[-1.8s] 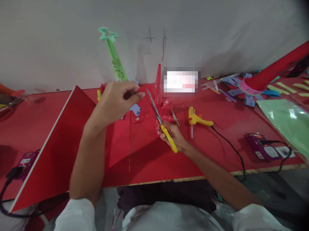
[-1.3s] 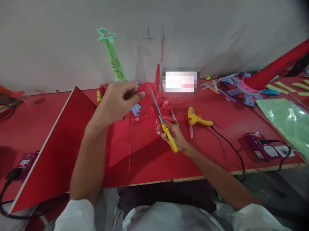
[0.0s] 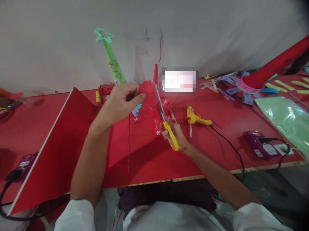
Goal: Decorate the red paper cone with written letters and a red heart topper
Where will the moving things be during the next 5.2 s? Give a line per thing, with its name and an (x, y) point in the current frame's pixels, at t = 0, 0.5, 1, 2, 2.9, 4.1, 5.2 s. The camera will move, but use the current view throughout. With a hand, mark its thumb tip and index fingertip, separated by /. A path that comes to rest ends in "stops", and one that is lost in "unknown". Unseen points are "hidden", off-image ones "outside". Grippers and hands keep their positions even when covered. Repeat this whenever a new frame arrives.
yellow-handled scissors: (165, 123) (165, 123) (166, 122) (147, 131) (150, 128) (164, 126) (166, 124)
red paper heart cutout: (148, 92) (151, 94) (149, 91) (146, 85) (141, 81) (149, 92) (145, 87)
right hand: (156, 130)/(164, 131) (159, 129)/(165, 131) (160, 129)/(165, 132) (150, 136)/(154, 133) (149, 134)/(157, 133) (162, 135)/(158, 132) (163, 133)/(161, 132)

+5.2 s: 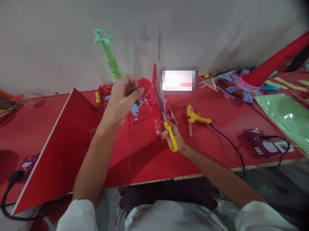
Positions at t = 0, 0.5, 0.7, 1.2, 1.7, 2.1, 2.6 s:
red paper heart cutout: (143, 87) (146, 85) (149, 87) (152, 91) (152, 91) (151, 91) (149, 90)
left hand: (146, 89)/(138, 89) (152, 90)/(144, 91) (155, 91)/(148, 91) (160, 93)/(151, 96) (160, 93)/(153, 96) (158, 93)/(151, 96) (158, 91)/(149, 94)

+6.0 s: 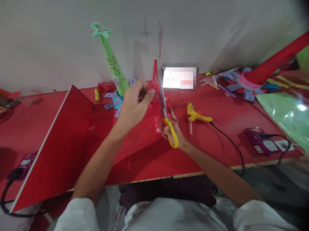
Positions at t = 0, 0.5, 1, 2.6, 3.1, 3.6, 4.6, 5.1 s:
left hand: (159, 90)/(147, 97) (154, 86)/(144, 94) (158, 88)/(148, 96) (156, 85)/(146, 94) (157, 85)/(146, 93) (156, 92)/(149, 98) (153, 84)/(144, 93) (153, 85)/(146, 94)

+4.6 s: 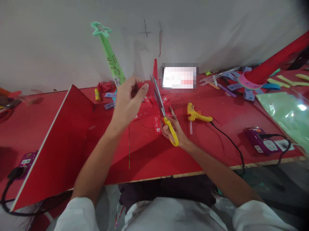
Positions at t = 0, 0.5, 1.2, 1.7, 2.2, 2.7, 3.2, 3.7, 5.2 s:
left hand: (152, 83)/(144, 92) (152, 85)/(145, 93) (155, 89)/(148, 94) (154, 87)/(145, 94) (150, 84)/(143, 90) (147, 77)/(149, 86) (152, 86)/(147, 87) (156, 90)/(149, 91) (154, 87)/(142, 86)

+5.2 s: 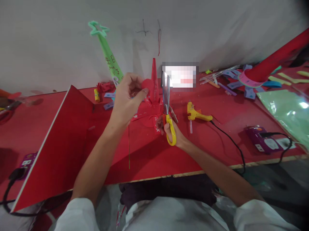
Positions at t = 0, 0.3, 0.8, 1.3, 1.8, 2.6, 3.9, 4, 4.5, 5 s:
yellow-handled scissors: hidden (158, 118) (138, 131) (141, 133) stops
red paper heart cutout: (147, 87) (120, 70) (147, 84) (170, 107) (169, 106) (170, 106) (168, 107) (167, 106) (168, 111) (165, 105)
left hand: (153, 87)/(141, 86) (128, 70)/(121, 81) (155, 85)/(142, 76) (165, 109)/(172, 105) (165, 104)/(165, 104) (162, 103)/(163, 107) (165, 107)/(164, 106) (165, 106)/(162, 104) (171, 100)/(170, 112) (166, 101)/(169, 100)

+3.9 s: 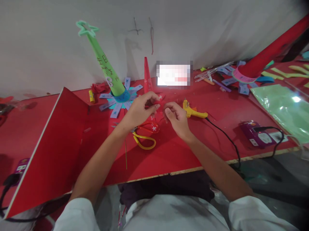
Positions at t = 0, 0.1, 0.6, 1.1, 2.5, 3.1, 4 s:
yellow-handled scissors: (135, 133) (135, 133) (135, 133) (136, 134) (139, 131) (160, 117) (160, 117)
red paper heart cutout: (162, 106) (160, 105) (161, 110) (158, 105) (16, 37) (141, 88) (148, 93)
left hand: (159, 106)/(158, 105) (158, 105)/(156, 103) (163, 99)/(163, 111) (158, 101)/(161, 99) (9, 26)/(32, 59) (144, 82)/(139, 95) (150, 89)/(144, 101)
right hand: (164, 108)/(163, 111) (161, 110)/(162, 113) (164, 110)/(164, 111) (145, 140)/(146, 130) (141, 154)/(144, 142) (158, 126)/(153, 123) (158, 126)/(159, 126)

